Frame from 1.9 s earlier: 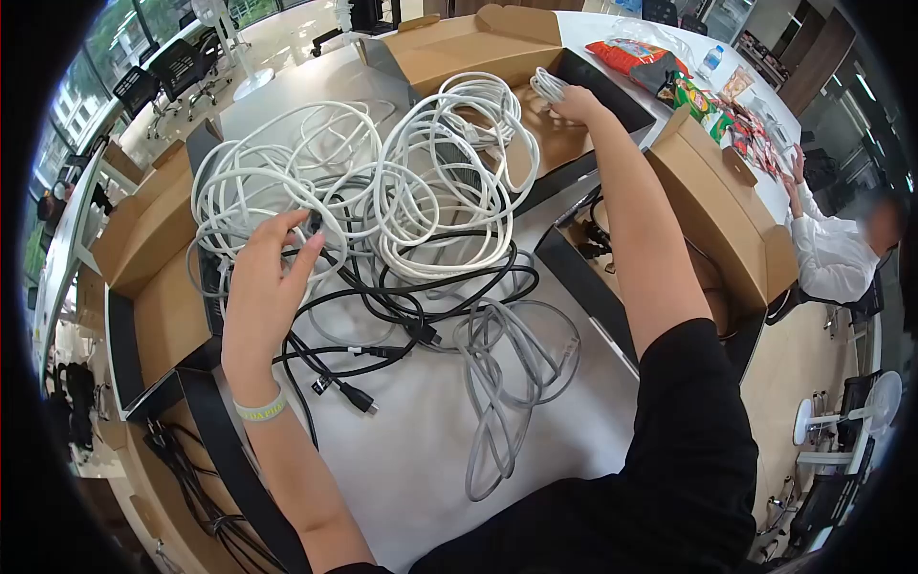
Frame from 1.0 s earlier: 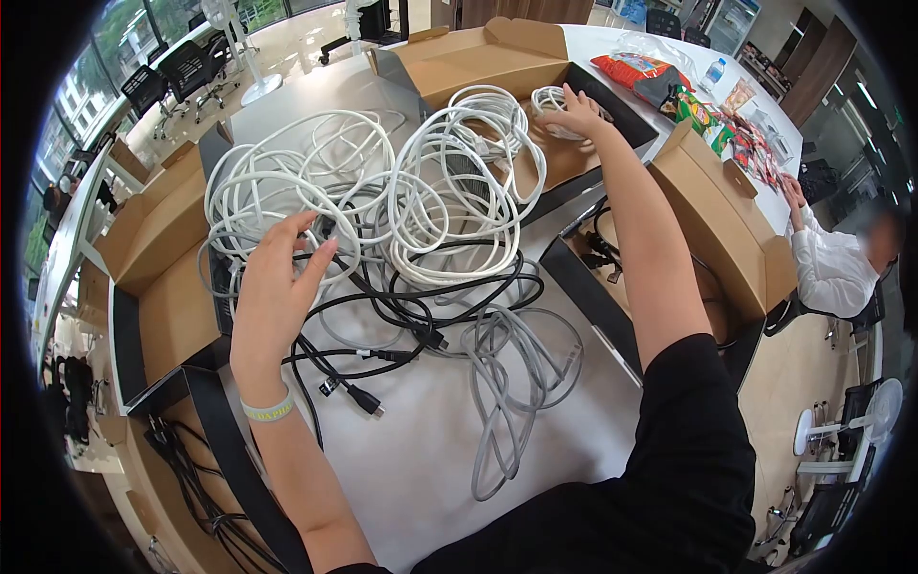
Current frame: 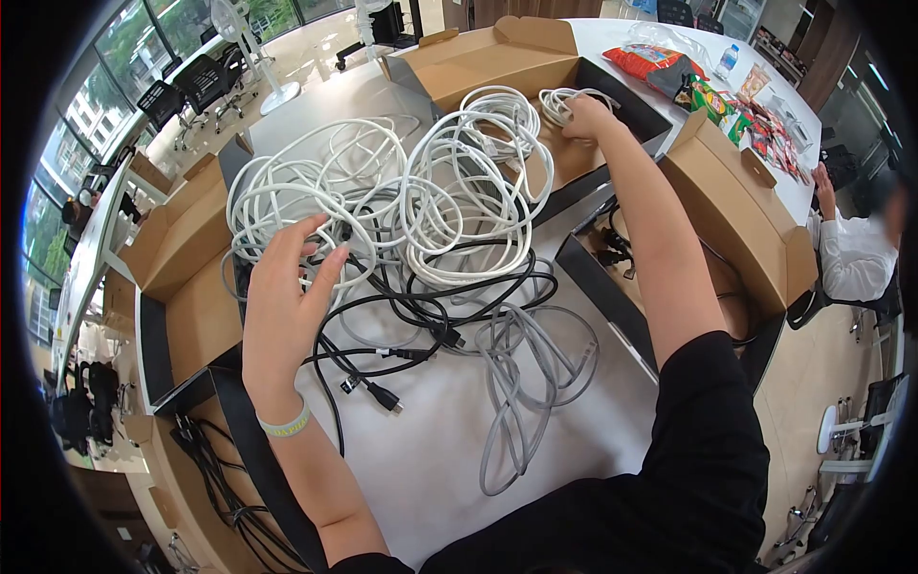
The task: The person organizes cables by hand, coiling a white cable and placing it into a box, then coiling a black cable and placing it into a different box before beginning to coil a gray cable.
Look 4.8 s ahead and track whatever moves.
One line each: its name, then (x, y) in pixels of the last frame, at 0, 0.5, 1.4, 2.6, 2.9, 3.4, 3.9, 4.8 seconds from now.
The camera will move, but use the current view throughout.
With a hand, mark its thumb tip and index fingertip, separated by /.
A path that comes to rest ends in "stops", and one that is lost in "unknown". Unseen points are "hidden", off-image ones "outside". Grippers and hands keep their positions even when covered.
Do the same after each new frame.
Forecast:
small coiled white cable: (574, 108) (558, 95) (364, 266) (389, 236) (368, 296) (416, 380) (367, 457) (586, 104)
left hand: (344, 252)/(321, 224) (309, 267)/(291, 227) (248, 225)/(347, 199) (349, 262)/(357, 255) (333, 299)/(333, 281) (354, 344)/(333, 335) (321, 311)/(292, 318) (129, 357)/(100, 258)
right hand: (565, 130)/(568, 112) (564, 108)/(570, 101) (423, 311)/(415, 306) (483, 269)/(469, 262) (439, 373)/(419, 223) (435, 391)/(437, 358) (370, 511)/(364, 464) (624, 88)/(612, 95)

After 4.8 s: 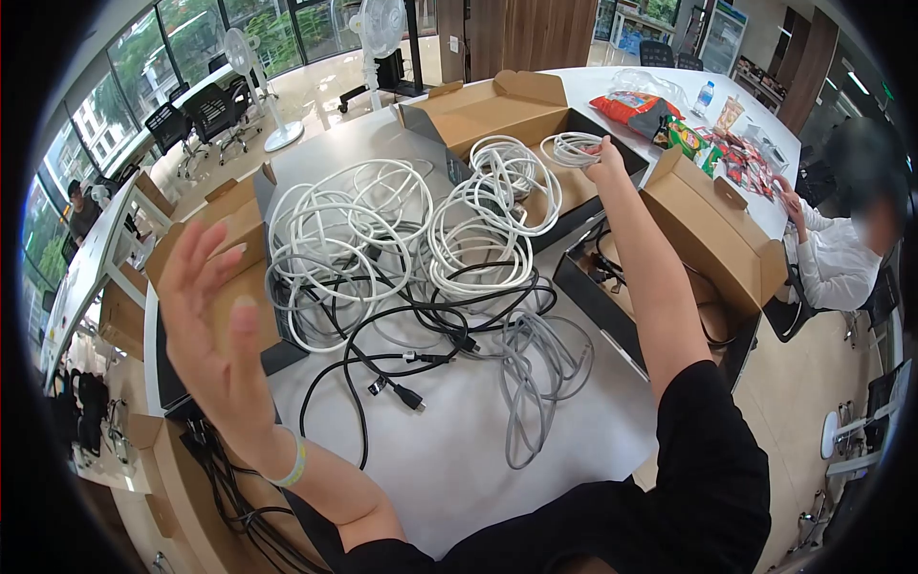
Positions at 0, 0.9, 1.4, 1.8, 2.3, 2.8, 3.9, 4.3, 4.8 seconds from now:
small coiled white cable: (575, 149) (569, 167) (566, 166) (569, 156) stops
long loose white cable: (509, 189) (509, 189) (509, 189) (509, 189) (509, 189) (509, 189) (441, 225) (410, 271) (377, 258)
left hand: (244, 295)/(201, 221) (294, 281)/(241, 219) (295, 277)/(241, 215) (287, 284)/(249, 231) (298, 284)/(255, 229) (405, 289)/(373, 255) (259, 241)/(322, 201) (162, 292)/(254, 227) (154, 313)/(198, 251)
right hand: (607, 134)/(598, 140) (586, 154)/(578, 155) (578, 152)/(581, 159) (547, 183)/(557, 181) (547, 148)/(560, 145) (523, 192)/(550, 172) (405, 302)/(407, 263) (524, 213)/(522, 202) (518, 237)/(514, 225)

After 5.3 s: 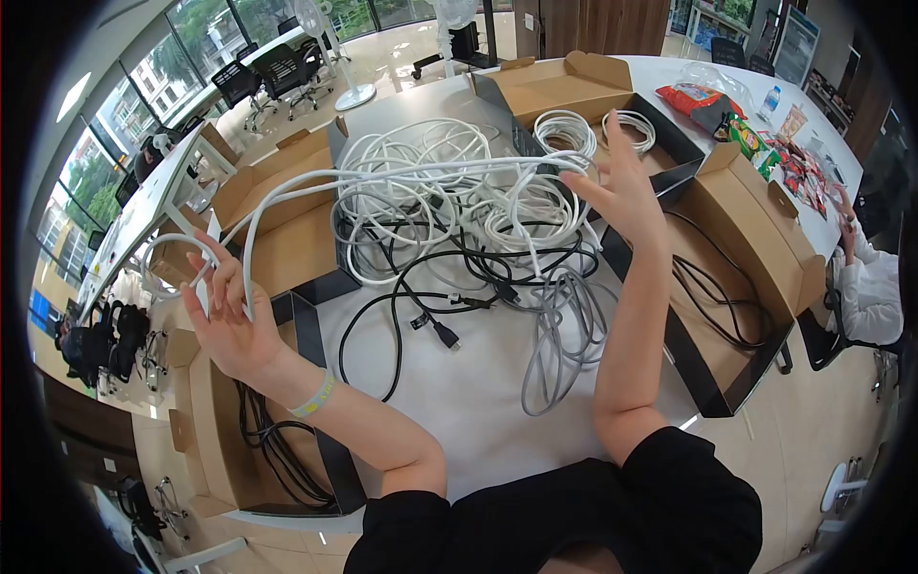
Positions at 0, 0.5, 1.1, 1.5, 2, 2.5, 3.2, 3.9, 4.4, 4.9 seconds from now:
long loose white cable: (409, 177) (482, 188) (477, 175) (436, 180) (459, 201) (449, 251) (444, 242) (434, 250) (475, 262) (497, 252)
left hand: (181, 291)/(190, 252) (261, 250)/(267, 248) (434, 264)/(428, 181) (469, 202)/(435, 182) (355, 204)/(374, 253) (439, 170)/(461, 191) (524, 263)/(484, 146) (458, 273)/(442, 271) (373, 241)/(382, 228) (445, 206)/(442, 182)
right hand: (575, 172)/(618, 113) (532, 182)/(533, 180) (548, 136)/(514, 138) (492, 185)/(470, 182) (570, 141)/(555, 135) (481, 257)/(475, 243) (513, 200)/(506, 230) (746, 149)/(732, 118) (728, 146)/(694, 116) (672, 168)/(631, 141)

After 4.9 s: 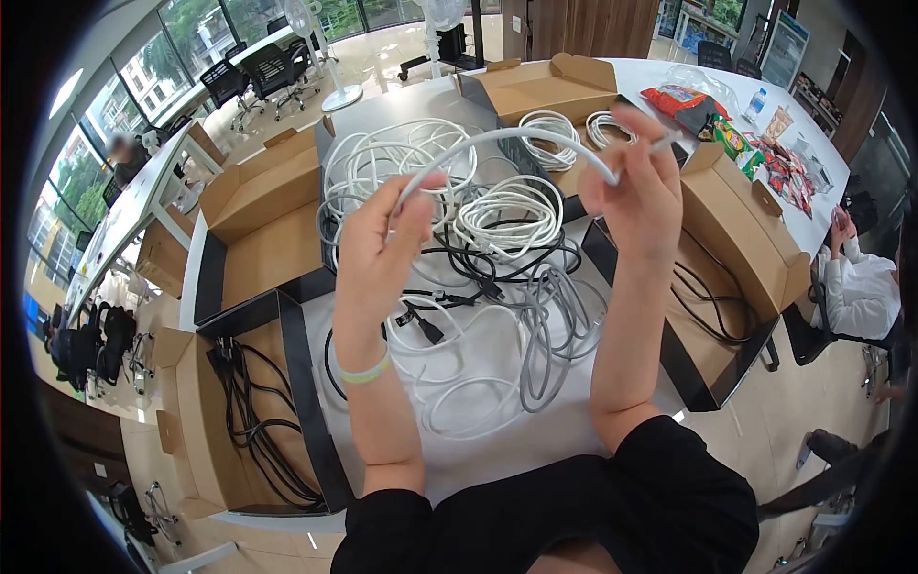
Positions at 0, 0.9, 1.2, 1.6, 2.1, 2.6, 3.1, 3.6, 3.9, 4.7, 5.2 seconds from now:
long loose white cable: (480, 244) (443, 248) (459, 237) (477, 215) (431, 207) (441, 232) (433, 255) (445, 253) (446, 254) (474, 226) (466, 206)
left hand: (430, 198)/(426, 177) (361, 178)/(393, 181) (421, 201)/(443, 202) (415, 170)/(448, 177) (357, 184)/(389, 215) (431, 187)/(342, 146) (311, 213)/(350, 149) (339, 214)/(372, 147) (360, 207)/(378, 148) (454, 247)/(461, 220) (408, 174)/(445, 204)
right hand: (652, 160)/(611, 135) (489, 163)/(507, 126) (584, 126)/(562, 125) (575, 124)/(568, 180) (485, 180)/(481, 219) (465, 173)/(455, 212) (418, 258)/(428, 244) (426, 257)/(426, 239) (431, 263)/(433, 240) (514, 186)/(525, 186) (525, 168)/(514, 154)

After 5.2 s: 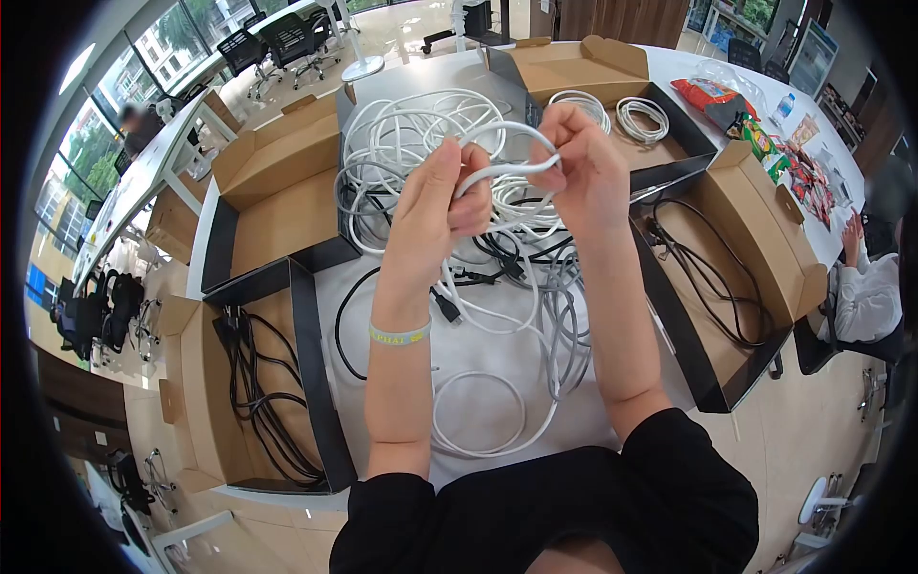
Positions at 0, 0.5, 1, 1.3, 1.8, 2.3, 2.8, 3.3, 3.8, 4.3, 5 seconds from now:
long loose white cable: (502, 179) (485, 182) (483, 182) (473, 195) (477, 191) (474, 166) (463, 158) (494, 189) (507, 141) (489, 198) (493, 217)
left hand: (443, 140)/(481, 175) (441, 137)/(465, 174) (449, 136)/(468, 182) (423, 139)/(438, 186) (420, 135)/(437, 173) (430, 144)/(447, 168) (366, 134)/(405, 173) (472, 156)/(467, 185) (481, 144)/(497, 156) (472, 175)/(460, 218) (483, 168)/(469, 170)
right hand: (565, 145)/(555, 129) (500, 173)/(494, 121) (506, 131)/(464, 127) (511, 143)/(465, 143) (511, 149)/(478, 134) (532, 148)/(511, 147) (507, 180)/(480, 168) (520, 137)/(523, 183) (580, 119)/(579, 166) (561, 124)/(524, 112) (511, 138)/(491, 171)

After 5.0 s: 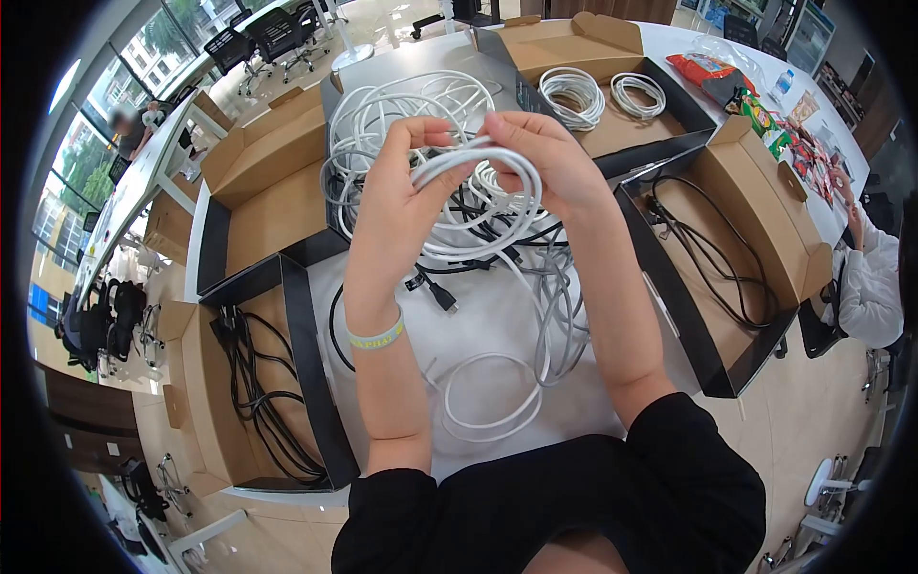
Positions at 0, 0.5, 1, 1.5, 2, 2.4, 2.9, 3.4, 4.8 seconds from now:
long loose white cable: (479, 201) (464, 173) (476, 152) (473, 185) (492, 185) (471, 158) (463, 145) (454, 163) (468, 175)
left hand: (464, 150)/(451, 152) (457, 163)/(440, 169) (438, 134)/(456, 175) (486, 161)/(475, 187) (507, 188)/(510, 205) (395, 125)/(422, 163) (455, 138)/(456, 145) (399, 131)/(412, 160) (453, 157)/(448, 185)
right hand: (494, 117)/(475, 152) (474, 121)/(459, 137) (528, 88)/(507, 105) (491, 119)/(466, 121) (508, 114)/(519, 153) (535, 89)/(516, 133) (550, 81)/(552, 149) (473, 143)/(451, 141) (475, 188)/(455, 140)

